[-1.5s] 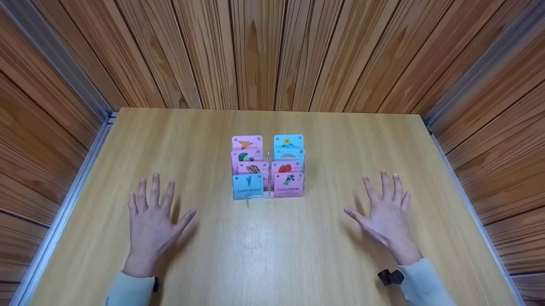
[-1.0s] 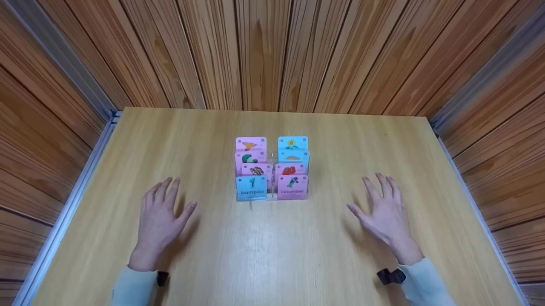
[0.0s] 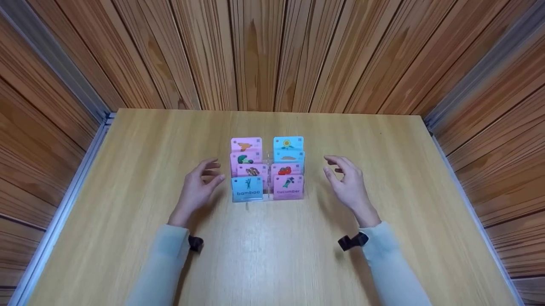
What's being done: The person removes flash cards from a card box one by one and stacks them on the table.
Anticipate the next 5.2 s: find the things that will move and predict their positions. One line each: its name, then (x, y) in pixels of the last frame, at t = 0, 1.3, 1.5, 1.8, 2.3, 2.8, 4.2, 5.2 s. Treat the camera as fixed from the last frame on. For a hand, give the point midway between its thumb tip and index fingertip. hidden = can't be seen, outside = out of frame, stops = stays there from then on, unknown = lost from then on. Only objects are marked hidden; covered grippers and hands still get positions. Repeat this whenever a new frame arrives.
blue sunflower flash card: (288, 144) (288, 144) (288, 144) (288, 144) (287, 146) (289, 145) (323, 149) (347, 179)
left hand: (225, 168) (238, 165) stops
right hand: (329, 163) (311, 140) (307, 137) (303, 137) (303, 141) (306, 140) (343, 141) (364, 169)

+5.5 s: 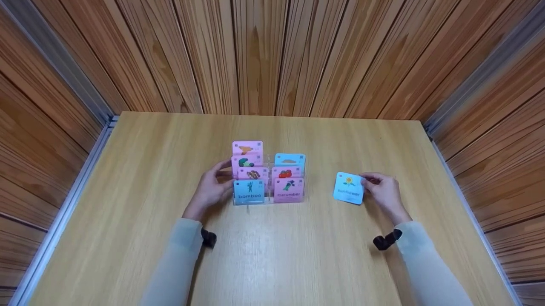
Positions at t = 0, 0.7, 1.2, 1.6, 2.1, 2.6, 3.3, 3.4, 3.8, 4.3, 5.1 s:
blue sunflower flash card: (349, 188) (361, 194) (363, 194) (372, 195) stops
blue soil flash card: (290, 161) (290, 161) (290, 161) (290, 161) (290, 161) (290, 161) (289, 161) (289, 160) (291, 161) (298, 157) (335, 160)
right hand: (366, 179) (370, 185) (369, 184) (360, 171) (341, 158) (320, 155) (306, 162) (307, 162) (309, 160) (317, 153) (354, 154)

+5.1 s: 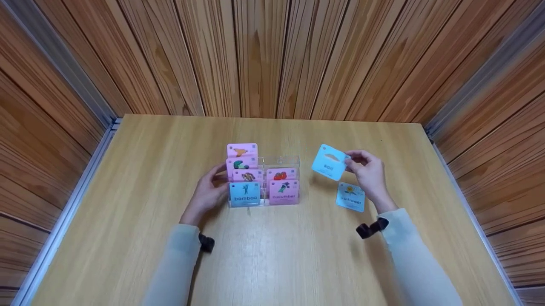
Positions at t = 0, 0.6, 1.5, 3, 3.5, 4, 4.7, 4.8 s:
blue soil flash card: (330, 162) (350, 181) (350, 195) stops
right hand: (349, 157) (368, 172) (368, 186) (365, 185) (353, 176) (321, 176) (297, 176) (296, 177)

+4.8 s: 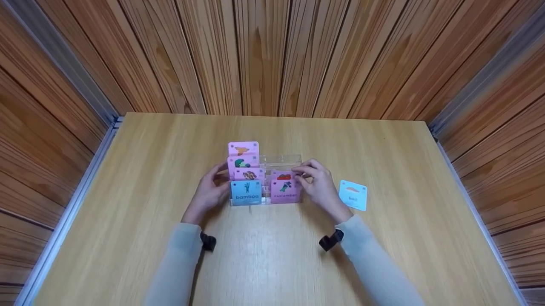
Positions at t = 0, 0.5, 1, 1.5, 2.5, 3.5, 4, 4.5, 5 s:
pink tomato flash card: (284, 176) (284, 177) (287, 173) (293, 168) (337, 169) (353, 192) (351, 196) stops
right hand: (298, 175) (298, 176) (304, 170) (311, 165) (356, 166) (370, 183) (366, 186) stops

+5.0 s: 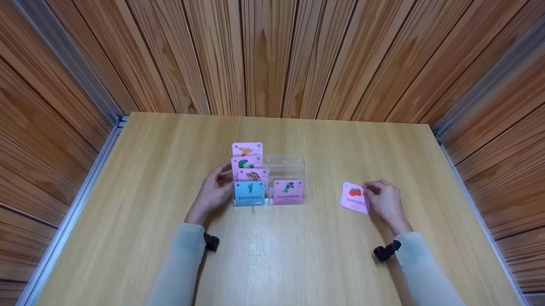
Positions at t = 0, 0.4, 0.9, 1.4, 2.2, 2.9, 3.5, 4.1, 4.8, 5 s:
pink cucumber flash card: (288, 191) (288, 191) (288, 191) (288, 191) (288, 195) (306, 187) (349, 186) (357, 196) stops
right hand: (369, 188) (364, 186) (347, 185) (318, 185) (303, 190) (324, 182) (366, 179) (373, 189) (370, 191) (368, 188)

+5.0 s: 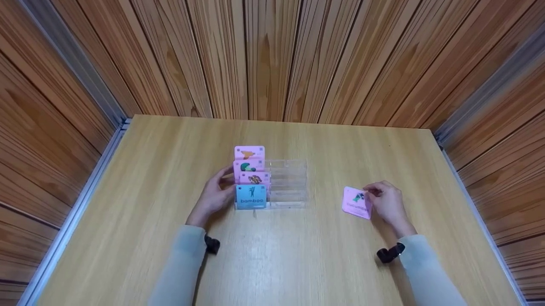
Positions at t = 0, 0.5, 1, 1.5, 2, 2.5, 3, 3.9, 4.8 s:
pink carrot flash card: (250, 153) (250, 153) (250, 153) (250, 153) (248, 154) (250, 155) (258, 152) (310, 160) (357, 194)
right hand: (370, 192) (350, 181) (318, 167) (282, 155) (263, 150) (265, 154) (275, 149) (328, 150) (374, 186)

